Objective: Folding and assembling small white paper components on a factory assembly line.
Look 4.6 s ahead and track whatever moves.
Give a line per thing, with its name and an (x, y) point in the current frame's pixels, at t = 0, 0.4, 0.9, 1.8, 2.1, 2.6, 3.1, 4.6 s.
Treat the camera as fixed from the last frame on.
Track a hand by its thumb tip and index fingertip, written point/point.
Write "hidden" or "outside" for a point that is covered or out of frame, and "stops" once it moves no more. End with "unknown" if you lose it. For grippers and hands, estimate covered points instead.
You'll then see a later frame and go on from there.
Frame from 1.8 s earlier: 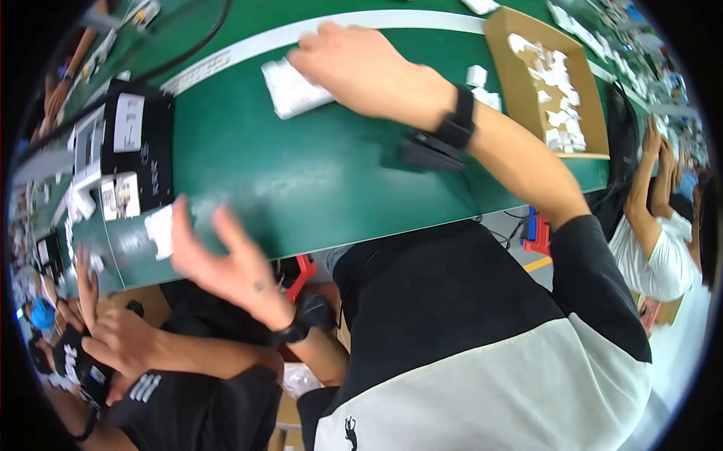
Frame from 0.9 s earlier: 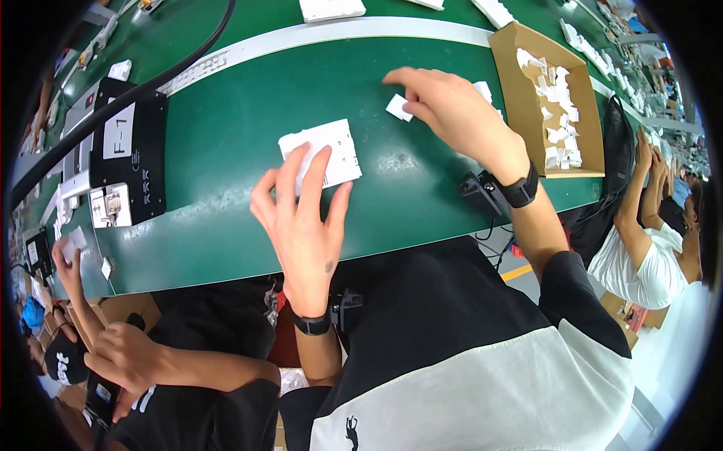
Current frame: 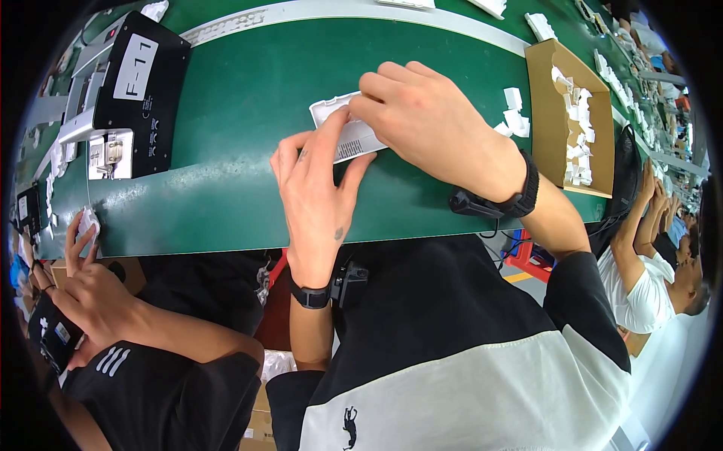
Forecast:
white vented plastic housing: (350, 126) (357, 127) (352, 130) outside stops
white vented plastic housing: (88, 225) (88, 225) (88, 225) (88, 225) (88, 225) (88, 225) (88, 225) (372, 158)
small white cover piece: hidden hidden hidden hidden hidden (464, 124) (467, 124) (381, 157)
small white cover piece: hidden hidden hidden hidden hidden (461, 103) (465, 84) (465, 84)
left hand: (364, 157)/(345, 110) (372, 161)/(363, 124) (362, 158)/(356, 125) (330, 159)/(314, 133) (259, 181)/(243, 164) (192, 201)/(174, 195) (216, 195)/(205, 182) (381, 185)/(350, 134)
right hand: (381, 120)/(372, 116) (386, 119)/(380, 112) (372, 114)/(367, 113) (564, 135)/(564, 118) (590, 120)/(591, 113) (477, 119)/(472, 109) (476, 121)/(466, 111) (391, 158)/(393, 151)

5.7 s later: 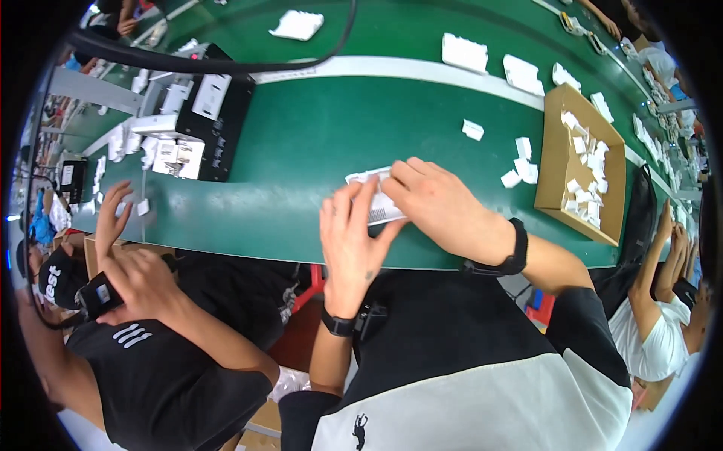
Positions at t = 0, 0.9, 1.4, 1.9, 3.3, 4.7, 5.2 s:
white vented plastic housing: (378, 196) (441, 19) stops
white vented plastic housing: (297, 25) (297, 25) (320, 25) (365, 137) (372, 152) (399, 24) (399, 24)
small white cover piece: (472, 130) (472, 130) (476, 132) (467, 163) hidden hidden hidden
left hand: (398, 218)/(373, 177) (325, 131)/(311, 98) (310, 46)/(312, 33) (375, 169)/(372, 158) (385, 177)/(372, 144) (305, 192)/(294, 176) (308, 48)/(296, 35)
right hand: (402, 203)/(387, 186) (474, 75)/(474, 62) (469, 129)/(469, 124) (469, 159)/(468, 153) (407, 150)/(397, 131) (521, 151)/(524, 143) (523, 153)/(521, 143)

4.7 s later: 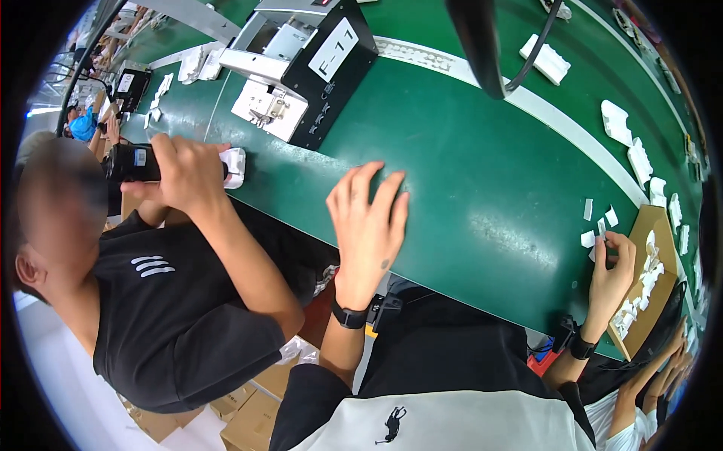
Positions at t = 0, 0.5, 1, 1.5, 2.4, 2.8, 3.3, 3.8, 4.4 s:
white vented plastic housing: hidden outside (417, 10) (491, 174) (494, 182) (495, 187) (499, 188) (587, 125) (587, 125)
white vented plastic housing: (233, 167) (233, 167) (233, 167) (233, 167) (233, 167) (233, 167) (233, 167) (294, 169) (465, 218)
small white cover piece: (587, 239) (587, 239) (584, 247) (521, 192) (492, 174) hidden hidden hidden hidden
small white cover piece: (587, 209) (587, 209) (587, 209) (587, 209) (587, 209) (587, 209) (587, 210) (587, 212) (550, 195)
left hand: (403, 199)/(399, 179) (450, 42)/(441, 22) (419, 26)/(411, 14) (476, 208)/(480, 171) (477, 205)/(490, 177) (486, 192)/(492, 171) (483, 178)/(486, 163) (313, 170)/(289, 157) (462, 252)/(471, 205)
right hand: (601, 242)/(606, 236) (600, 243)/(603, 233) (589, 257)/(593, 254) (531, 197)/(536, 192) (499, 173)/(508, 170) (501, 176)/(505, 169) (502, 176)/(500, 169) (586, 186)/(594, 179) (546, 192)/(542, 176)

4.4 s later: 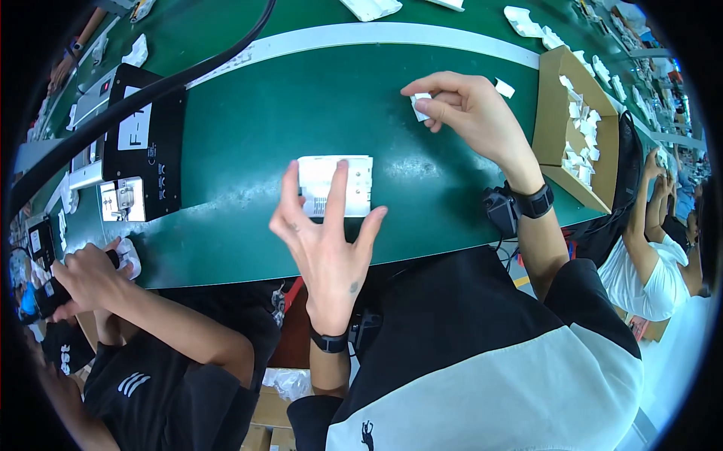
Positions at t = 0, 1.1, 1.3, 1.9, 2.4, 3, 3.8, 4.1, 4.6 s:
white vented plastic housing: (334, 186) (339, 167) (339, 164) (339, 165) (337, 166) (334, 172) (396, 13) stops
white vented plastic housing: (128, 258) (128, 258) (128, 258) (128, 258) (128, 258) (128, 258) (164, 233) (262, 202) (331, 172)
small white cover piece: (421, 106) (389, 129) (389, 129) (395, 118) (395, 140) (346, 151) hidden hidden hidden
small white cover piece: (504, 88) (504, 88) (504, 88) (504, 88) (504, 88) (504, 88) (504, 88) (502, 82) (384, 141)
left hand: (369, 213)/(344, 166) (350, 198)/(331, 160) (353, 195)/(334, 159) (353, 194)/(334, 160) (353, 195)/(336, 162) (352, 193)/(337, 162) (186, 236)/(168, 234) (299, 226)/(249, 202) (337, 204)/(324, 193)
right hand: (418, 105)/(406, 92) (430, 121)/(408, 90) (418, 128)/(395, 107) (397, 134)/(396, 118) (406, 140)/(400, 130) (359, 153)/(357, 147) (488, 48)/(487, 33) (498, 81)/(501, 70) (386, 131)/(381, 130)

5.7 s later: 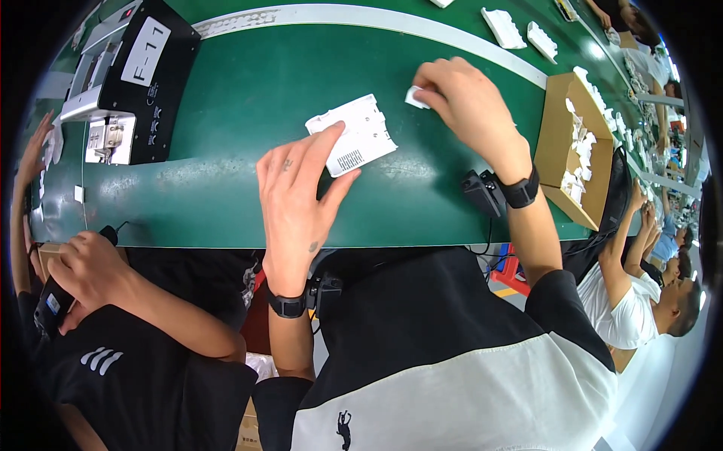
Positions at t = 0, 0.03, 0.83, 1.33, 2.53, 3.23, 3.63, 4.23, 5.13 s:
white vented plastic housing: (351, 135) (352, 136) (352, 141) (348, 140) outside stops
white vented plastic housing: hidden hidden hidden hidden (305, 117) (351, 148) (363, 154) (361, 158) outside
small white cover piece: (418, 97) (424, 97) (360, 128) hidden hidden hidden hidden hidden hidden
small white cover piece: (507, 119) (507, 119) (507, 119) (507, 119) (507, 119) (489, 129) (393, 162) hidden hidden
left hand: (351, 171)/(342, 138) (352, 170)/(344, 136) (354, 171)/(349, 134) (346, 161)/(325, 106) (328, 168)/(321, 127) (352, 188)/(339, 130) (363, 191)/(358, 145) (368, 188)/(365, 156) (334, 166)/(325, 128)
right hand: (424, 94)/(418, 88) (427, 93)/(423, 87) (370, 135)/(376, 127) (366, 123)/(371, 114) (331, 106)/(337, 95) (499, 135)/(498, 124) (407, 163)/(413, 156) (388, 154)/(384, 150) (541, 153)/(548, 136)

